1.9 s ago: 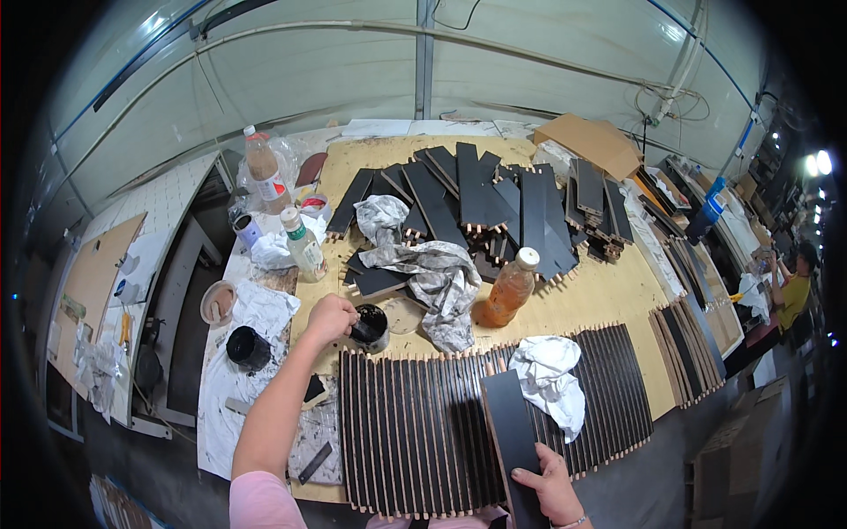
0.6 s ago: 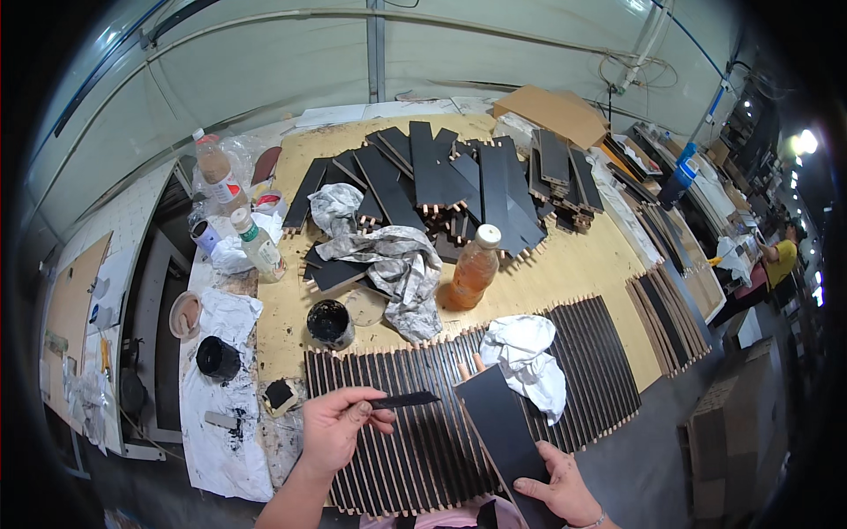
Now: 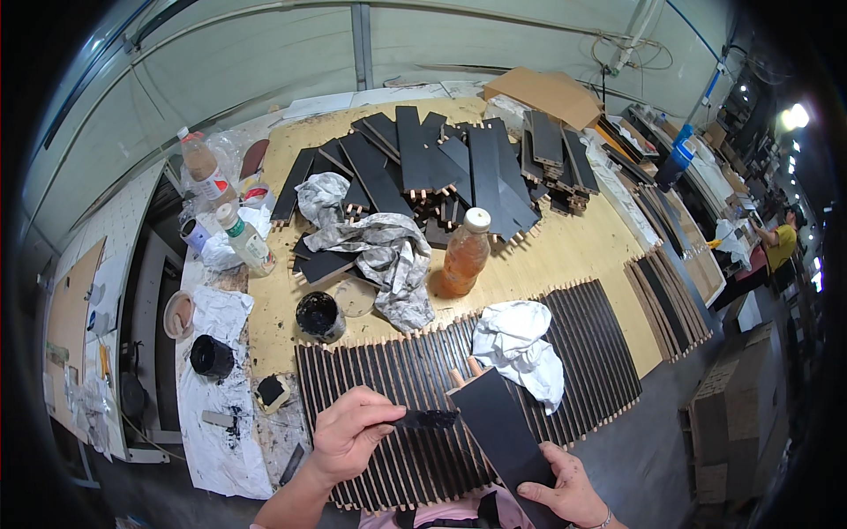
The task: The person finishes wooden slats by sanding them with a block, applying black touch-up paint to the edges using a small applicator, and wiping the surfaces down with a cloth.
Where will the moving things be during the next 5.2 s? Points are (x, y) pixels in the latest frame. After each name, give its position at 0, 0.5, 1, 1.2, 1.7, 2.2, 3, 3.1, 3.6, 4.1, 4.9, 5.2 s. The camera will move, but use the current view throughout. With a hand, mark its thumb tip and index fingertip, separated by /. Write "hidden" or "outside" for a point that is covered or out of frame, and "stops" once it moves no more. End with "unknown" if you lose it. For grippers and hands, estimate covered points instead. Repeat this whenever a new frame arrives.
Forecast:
small paint applicator: (423, 419) (424, 416) (420, 415) (421, 414) (423, 412) (425, 415) (424, 423) (425, 427) (424, 426) (424, 426) (321, 314) (321, 314)
black wooden slat with dowels: (506, 443) (506, 443) (505, 443) (506, 443) (506, 444) (507, 446) (508, 452) (508, 453) (511, 457) (511, 463) (586, 431) (608, 423)
white cloth: (520, 346) (520, 346) (520, 346) (520, 346) (520, 346) (520, 346) (520, 346) (520, 346) (520, 346) (520, 346) (520, 346) (544, 326)
left hand: (397, 427)/(399, 411) (398, 425)/(398, 411) (393, 423)/(397, 409) (395, 422)/(397, 410) (394, 422)/(397, 410) (397, 425)/(399, 413) (396, 434)/(399, 419) (396, 436)/(399, 422) (397, 440)/(404, 426) (399, 444)/(404, 432) (499, 365)/(501, 338) (541, 345)/(556, 329)
right hand: (514, 507)/(533, 461) (513, 509)/(530, 461) (512, 510)/(528, 464) (512, 510)/(529, 464) (511, 510)/(527, 465) (511, 511)/(527, 466) (511, 515)/(525, 471) (512, 516)/(525, 472) (513, 521)/(526, 478) (513, 511)/(527, 484) (575, 458)/(585, 438) (598, 446)/(606, 427)

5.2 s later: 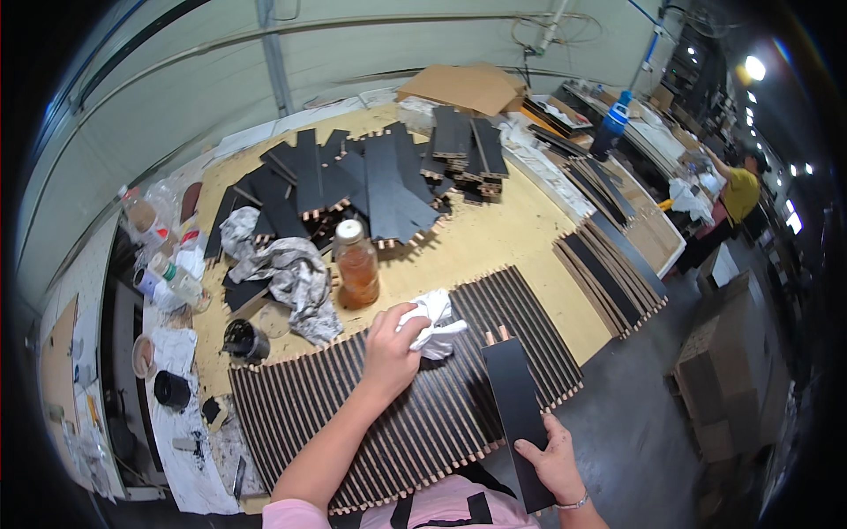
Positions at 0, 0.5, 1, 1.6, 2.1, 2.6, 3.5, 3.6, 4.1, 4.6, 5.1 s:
black wooden slat with dowels: (519, 421) (536, 431) (582, 377) (603, 359) (603, 350) (608, 270) stops
black wooden slat with dowels: hidden hidden hidden hidden hidden (566, 324) (575, 311) (587, 305) (589, 300) (568, 314) (585, 373)
white cloth: (431, 325) (510, 349) (526, 467) (512, 440) (557, 382) (518, 396) (534, 364) (545, 339) (557, 349) (608, 371) (503, 377)
left hand: (423, 346)/(435, 328) (478, 362)/(516, 347) (501, 467)/(524, 470) (513, 458)/(516, 453) (563, 369)/(576, 355) (516, 376)/(517, 363) (560, 331)/(537, 304) (568, 301)/(547, 278) (574, 362)/(588, 339) (600, 368)/(611, 355) (529, 385)/(518, 360)
right hand: (513, 446)/(523, 424) (534, 449)/(542, 422) (602, 372)/(570, 360) (626, 355)/(597, 336) (620, 345)/(603, 353) (606, 286)/(613, 269) (577, 329)/(568, 332) (591, 325)/(574, 324) (594, 308)/(572, 319) (577, 336)/(568, 351) (594, 336)/(569, 365)

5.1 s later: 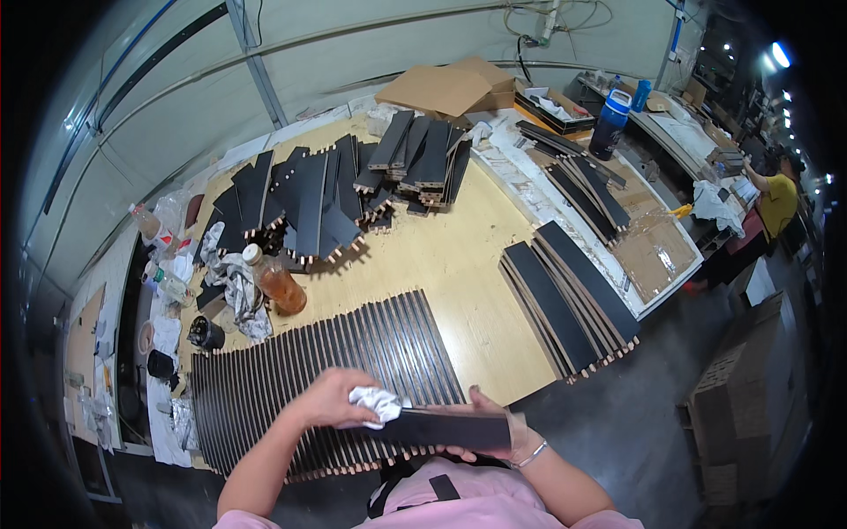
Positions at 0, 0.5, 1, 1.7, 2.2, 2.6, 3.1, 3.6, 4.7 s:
black wooden slat with dowels: (430, 427) (445, 368) (400, 409) (422, 412) (422, 417) (389, 437) (378, 455) (460, 464) (547, 449)
white cloth: (377, 403) (381, 377) (357, 312) (323, 323) (316, 334) (308, 358) stops
left hand: (376, 420)/(376, 392) (392, 386)/(375, 368) (324, 304)/(332, 306) (311, 322)/(316, 315) (310, 350)/(292, 337) (353, 408)/(341, 394) (329, 433)/(323, 419) (410, 437)/(402, 428) (471, 421)/(463, 425)
right hand: (473, 386)/(429, 412) (448, 391)/(445, 375) (426, 447)/(432, 419) (438, 439)/(444, 412) (454, 448)/(454, 420) (444, 474)/(443, 448) (435, 475)/(432, 448) (505, 481)/(511, 455) (553, 475)/(564, 455)

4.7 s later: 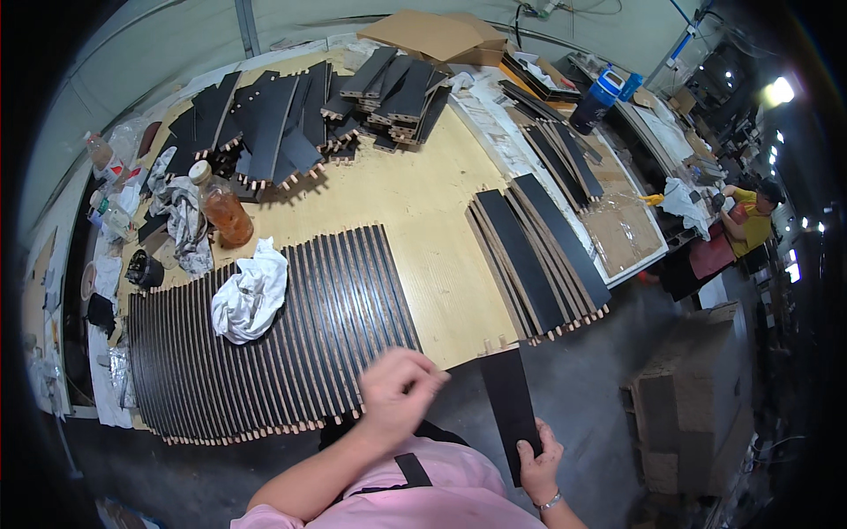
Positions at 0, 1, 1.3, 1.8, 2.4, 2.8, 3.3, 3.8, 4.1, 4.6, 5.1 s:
black wooden slat with dowels: (512, 414) (354, 322) (308, 316) (318, 338) stops
white cloth: (249, 294) (282, 314) (245, 332) (174, 331) (127, 360) (122, 332) (195, 332) (222, 350) (171, 374) (182, 355) (182, 352)
plastic bottle of amber liquid: (224, 208) (224, 208) (224, 208) (224, 208) (224, 208) (224, 208) (224, 208) (224, 208) (223, 207) (175, 251) (195, 307)
left hand: (435, 377)/(426, 381) (256, 324)/(263, 313) (216, 333)/(229, 319) (98, 319)/(116, 295) unknown
right hand: (517, 444)/(529, 423) (367, 341)/(364, 315) (300, 350)/(304, 308) (231, 342)/(225, 294) (174, 395)/(171, 342) (172, 327)/(160, 295) (195, 267)/(181, 254) (249, 250)/(243, 244) (219, 236)/(244, 193) (161, 285)/(169, 234) (197, 331)/(189, 287)

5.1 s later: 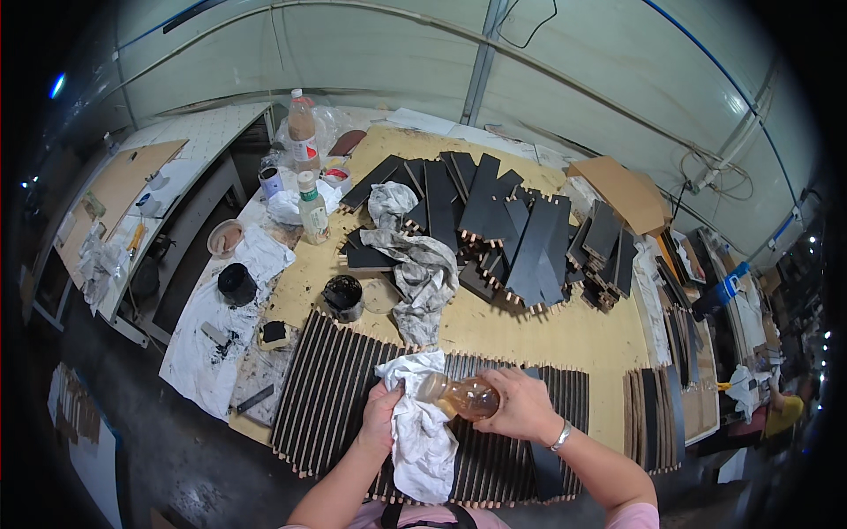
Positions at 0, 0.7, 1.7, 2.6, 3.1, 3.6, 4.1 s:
black wooden slat with dowels: (545, 456) (545, 456) (545, 456) (543, 445) (556, 450) (542, 430) (573, 430)
white cloth: (421, 426) (420, 427) (416, 431) (515, 389) (531, 441) (558, 475) (590, 463)
plastic bottle of amber liquid: (466, 397) (480, 385) (473, 289) stops
left hand: (406, 383)/(417, 369) (406, 390)/(415, 376) (397, 407)/(408, 393) (521, 430)/(537, 412) (541, 476)/(555, 462) (540, 500)/(567, 492) (568, 492)/(593, 484)
right hand: (478, 425)/(478, 383) (496, 403)/(494, 375) (508, 363)/(530, 335) (534, 490)/(559, 471) (561, 493)/(548, 479) (554, 497)/(536, 495) (581, 494)/(563, 493)

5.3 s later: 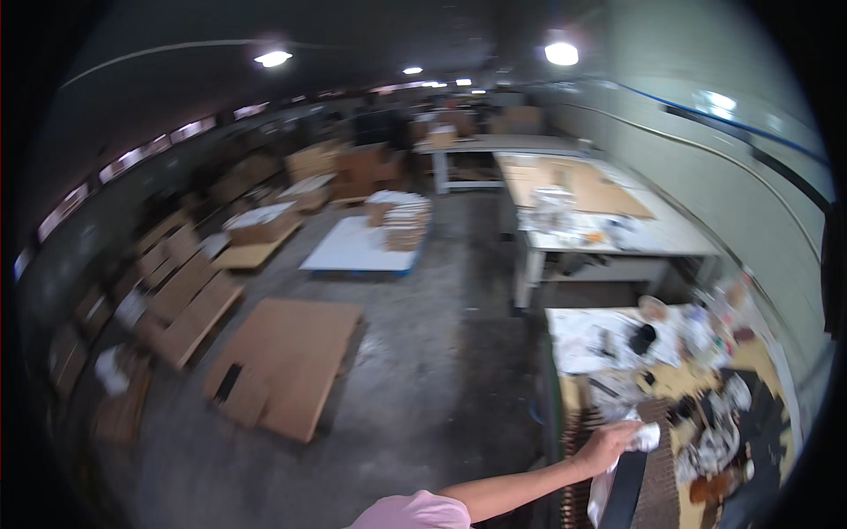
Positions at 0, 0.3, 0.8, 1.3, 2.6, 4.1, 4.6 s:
black wooden slat with dowels: (625, 492) (601, 452) (627, 429) (626, 427) outside outside outside
white cloth: (635, 440) (574, 501) (580, 436) (587, 442) outside outside (687, 527)
left hand: (627, 451)/(639, 435) outside (585, 421)/(592, 419) (600, 491)/(604, 464) outside outside (703, 511)/(720, 501)
right hand: outside outside outside (609, 506)/(594, 502) unknown

